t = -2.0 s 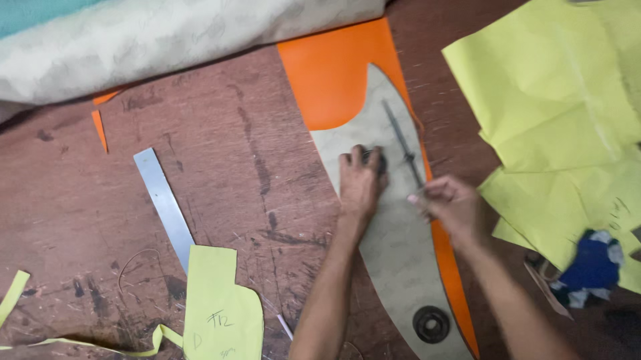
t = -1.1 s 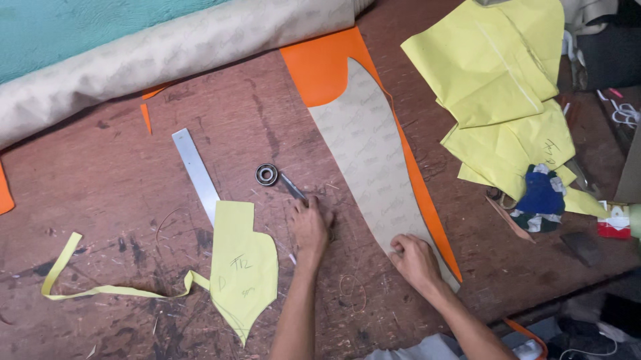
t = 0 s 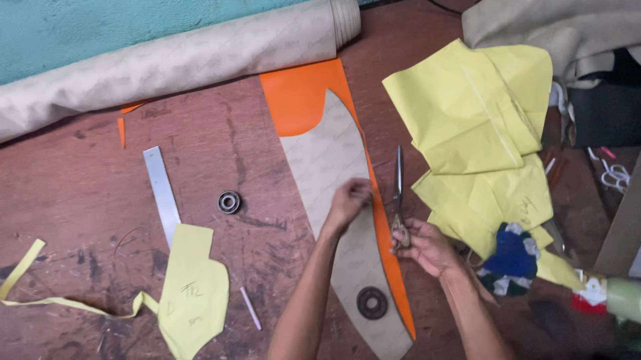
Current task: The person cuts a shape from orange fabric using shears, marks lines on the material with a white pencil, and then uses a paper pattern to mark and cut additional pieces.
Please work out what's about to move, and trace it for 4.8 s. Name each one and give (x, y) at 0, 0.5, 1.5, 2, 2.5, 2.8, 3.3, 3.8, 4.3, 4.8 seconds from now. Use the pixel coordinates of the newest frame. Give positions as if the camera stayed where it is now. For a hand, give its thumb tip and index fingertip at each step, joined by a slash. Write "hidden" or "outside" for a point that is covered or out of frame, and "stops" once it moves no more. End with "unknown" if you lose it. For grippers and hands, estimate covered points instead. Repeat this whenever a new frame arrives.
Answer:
metal shears: (399, 205) (421, 126) (426, 107) (413, 218) (403, 243) stops
large ball bearing: (372, 303) (372, 303) (372, 303) (371, 312) (310, 300) (273, 292) stops
orange fabric panel with beige backing: (340, 225) (340, 225) (340, 225) (340, 225) (340, 225) (338, 239) (332, 233) (303, 247) (304, 254) (299, 259)
orange fabric panel with beige backing: hidden hidden hidden hidden hidden hidden (367, 250) (362, 222) (364, 242) (360, 253)
long orange offcut strip: (386, 240) (388, 217) (426, 315) hidden hidden hidden hidden hidden hidden hidden
left hand: (368, 191)/(369, 184) (362, 121)/(358, 121) (414, 268)/(418, 248) (377, 346)/(384, 303) (298, 296)/(290, 254) (332, 311)/(329, 269) (370, 306)/(350, 281) (311, 326)/(312, 314) (323, 330)/(321, 324) (311, 344)/(306, 329)
right hand: (399, 233)/(393, 228) (417, 168)/(435, 152) (437, 136)/(445, 126) (409, 235)/(417, 231) (364, 286)/(376, 263) (360, 288)/(370, 283) (358, 279)/(363, 277) (393, 292)/(392, 293) (373, 326)/(366, 316) (339, 344)/(332, 336)

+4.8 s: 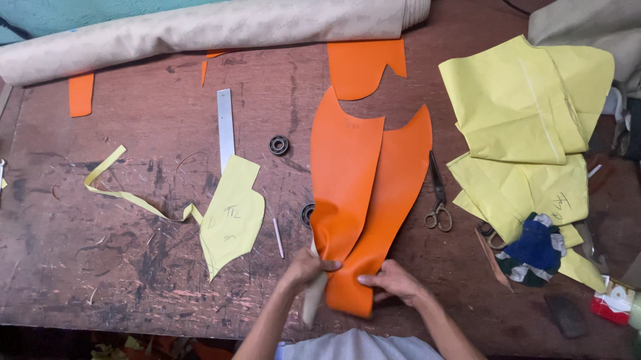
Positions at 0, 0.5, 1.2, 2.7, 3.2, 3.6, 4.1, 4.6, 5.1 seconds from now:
large ball bearing: (309, 214) (309, 214) (309, 214) (309, 214) (305, 213) (303, 212) (290, 207) stops
orange fabric panel with beige backing: (343, 185) (351, 267) (410, 194) (430, 195) stops
orange fabric panel with beige backing: (399, 195) (344, 294) (362, 201) (364, 201) (359, 201) (358, 195) stops
white pencil: (278, 238) (278, 238) (278, 238) (278, 238) (278, 238) (278, 238) (279, 230) (325, 267) (366, 268)
left hand: (339, 265)/(336, 255) (315, 284)/(316, 279) (366, 164)/(367, 148) (335, 226)/(338, 196) (320, 225)/(324, 200) (294, 219)/(300, 195) (282, 237)/(278, 229) (328, 280)/(320, 269) (329, 277)/(338, 257)
right hand: (363, 272)/(358, 268) (373, 270)/(348, 262) (424, 178)/(435, 161) (463, 239)/(480, 223) (399, 265)/(398, 256) (378, 276)/(379, 262) (376, 274)/(378, 262) (325, 288)/(327, 281) (362, 266)/(362, 264)

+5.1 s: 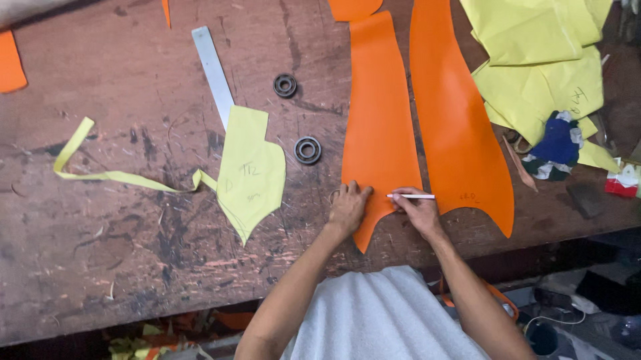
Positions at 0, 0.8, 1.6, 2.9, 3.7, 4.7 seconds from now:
white pencil: (412, 196) (424, 201) (425, 200) (417, 210) (421, 203) (420, 205)
left hand: (363, 213)/(370, 191) (354, 199)/(358, 185) (339, 198)/(338, 192) (370, 211)/(382, 181) (369, 212)/(382, 181) (374, 203)/(388, 184)
right hand: (397, 196)/(394, 194) (394, 198)/(392, 199) (395, 196)/(394, 196) (389, 208)/(390, 205) (395, 200)/(395, 197) (393, 201)/(395, 200)

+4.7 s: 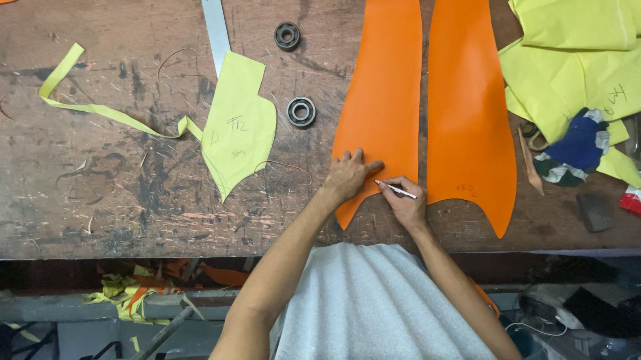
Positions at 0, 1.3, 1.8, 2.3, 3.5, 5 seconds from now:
white pencil: (397, 189) (404, 188) (406, 191) (413, 193) (414, 188) (386, 143)
left hand: (363, 183)/(381, 165) (365, 177)/(382, 166) (365, 177)/(383, 167) (366, 174)/(383, 165) (359, 186)/(373, 165) (362, 166)/(368, 158)
right hand: (383, 184)/(386, 183) (392, 184)/(392, 183) (392, 186)/(394, 187) (399, 187)/(402, 188) (404, 182)/(401, 179) (376, 147)/(380, 131)

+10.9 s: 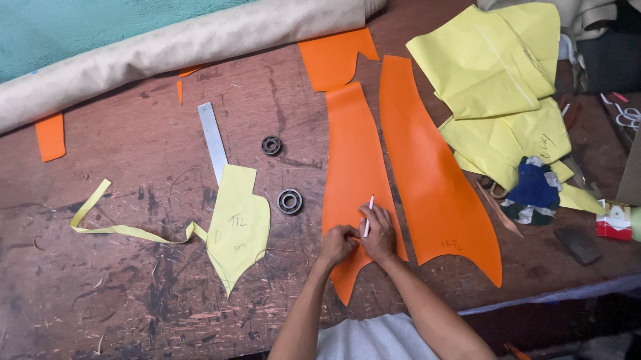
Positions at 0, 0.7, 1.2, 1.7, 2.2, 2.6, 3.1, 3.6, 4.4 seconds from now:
orange fabric panel with beige backing: (429, 172) (433, 175) (423, 171) (383, 187) (301, 232) (114, 263) (1, 271) (43, 294) (84, 292)
orange fabric panel with beige backing: (357, 182) (365, 195) (360, 194) (352, 189) (286, 261) (94, 319) outside outside (50, 319)
white pencil: (369, 216) (464, 185) (457, 180) (391, 174) (305, 209) (189, 234) (87, 266) (129, 239) (204, 241)
long yellow strip: (120, 229) (120, 229) (120, 229) (120, 229) (120, 229) (120, 229) (120, 229) (120, 229) (158, 218)
left hand: (352, 241)/(356, 235) (346, 227)/(331, 217) (344, 221)/(334, 212) (355, 204)/(356, 185) (284, 217)/(268, 179) (39, 265)/(41, 249) outside (43, 245)/(15, 235) (38, 296)/(34, 288)
right hand: (363, 221)/(362, 207) (439, 185)/(463, 174) (441, 178)/(456, 171) (371, 177)/(378, 172) (282, 215)/(279, 200) (170, 233)/(171, 224) (78, 267)/(76, 260) (119, 248)/(129, 247) (199, 244)/(205, 238)

